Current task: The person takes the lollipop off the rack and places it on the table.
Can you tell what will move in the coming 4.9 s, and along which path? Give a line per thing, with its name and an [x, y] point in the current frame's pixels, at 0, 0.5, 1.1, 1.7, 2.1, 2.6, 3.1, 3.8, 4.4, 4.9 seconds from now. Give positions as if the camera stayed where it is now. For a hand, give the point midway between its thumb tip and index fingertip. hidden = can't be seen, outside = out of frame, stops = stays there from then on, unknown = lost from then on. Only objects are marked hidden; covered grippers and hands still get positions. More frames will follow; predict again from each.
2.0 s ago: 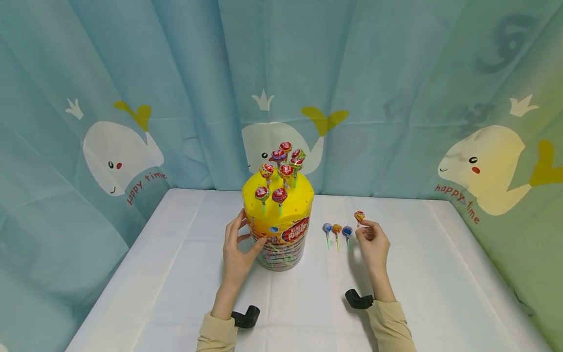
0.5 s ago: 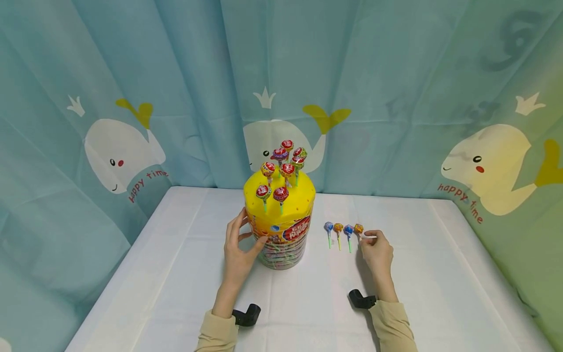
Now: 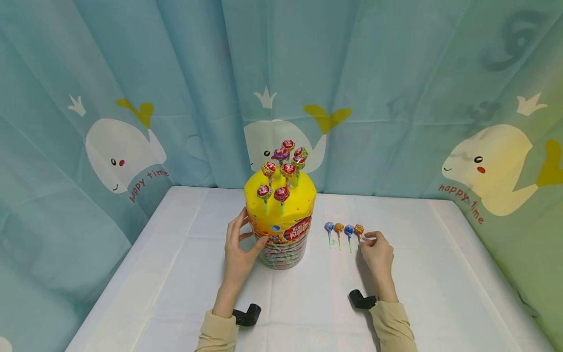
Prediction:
green lollipop: [298, 161] [298, 161] [298, 161] [298, 161] [298, 161] [298, 161] [298, 161] [300, 162] [301, 160] [314, 171]
right hand: [365, 241] [365, 241] [359, 226] [345, 208] [333, 198] [318, 182] [305, 173] [298, 172] [300, 168] [313, 179]

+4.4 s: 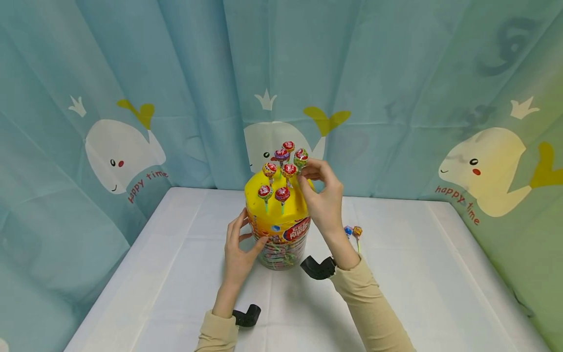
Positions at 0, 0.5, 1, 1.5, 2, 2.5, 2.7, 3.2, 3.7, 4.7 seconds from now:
green lollipop: [301, 161] [313, 172] [334, 186] [350, 199] [365, 207] [368, 213] [371, 217] [373, 223] [370, 228] [367, 233]
right hand: [300, 169] [313, 179] [333, 194] [350, 208] [363, 215] [369, 221] [372, 225] [374, 230] [375, 235] [374, 239]

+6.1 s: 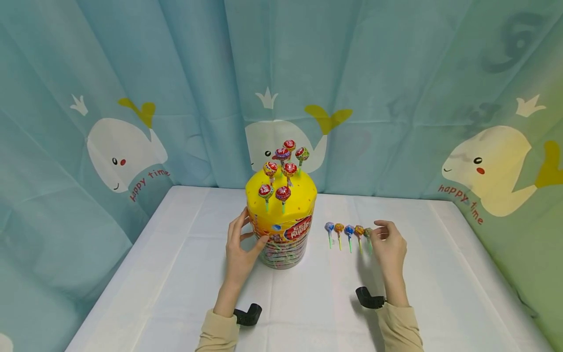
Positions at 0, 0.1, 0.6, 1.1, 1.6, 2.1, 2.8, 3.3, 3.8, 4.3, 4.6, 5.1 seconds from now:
dark red lollipop: [283, 195] [283, 195] [283, 195] [283, 195] [283, 195] [283, 195] [283, 195] [283, 195] [283, 194] [287, 190] [299, 190] [329, 197]
right hand: [375, 227] [375, 225] [371, 214] [350, 203] [322, 200] [301, 200] [287, 198] [284, 198] [285, 196] [289, 191] [302, 192] [332, 200]

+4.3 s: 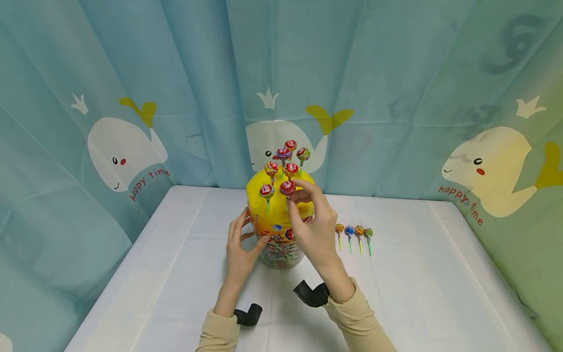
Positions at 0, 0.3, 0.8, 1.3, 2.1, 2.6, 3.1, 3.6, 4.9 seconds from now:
dark red lollipop: [288, 190] [300, 190] [330, 197] [348, 201] [369, 201] [378, 208] [381, 219] [381, 227] [377, 232]
right hand: [290, 191] [304, 192] [333, 200] [351, 206] [373, 208] [383, 215] [385, 226] [386, 233] [386, 239]

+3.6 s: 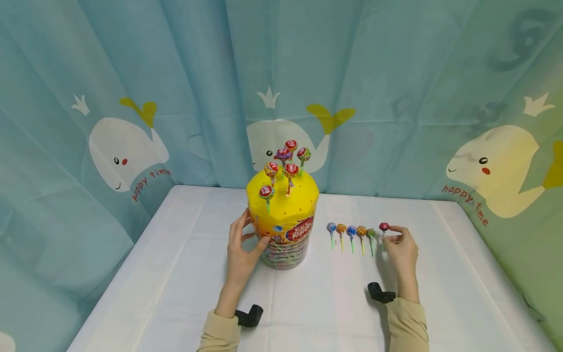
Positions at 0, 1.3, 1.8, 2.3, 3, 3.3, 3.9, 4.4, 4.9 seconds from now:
right hand: [389, 234] [389, 240] [389, 238] [385, 226] [372, 212] [354, 208] [317, 197] [298, 182] [292, 179]

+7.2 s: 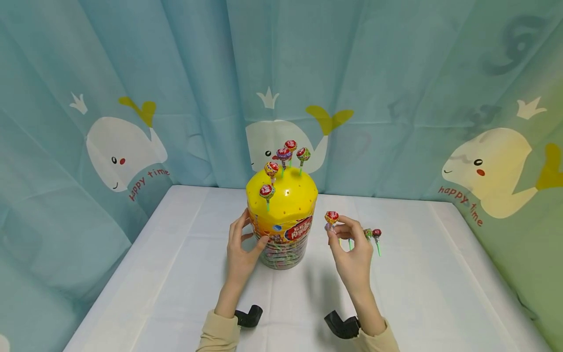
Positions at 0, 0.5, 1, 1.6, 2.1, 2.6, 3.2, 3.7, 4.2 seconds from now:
orange lollipop with red stick: [332, 218] [333, 226] [333, 236] [332, 248] [331, 252] [330, 252] [329, 252] [329, 252] hidden
right hand: [334, 226] [336, 234] [336, 247] [338, 258] [337, 258] [336, 259] [336, 254] [333, 241] [317, 224]

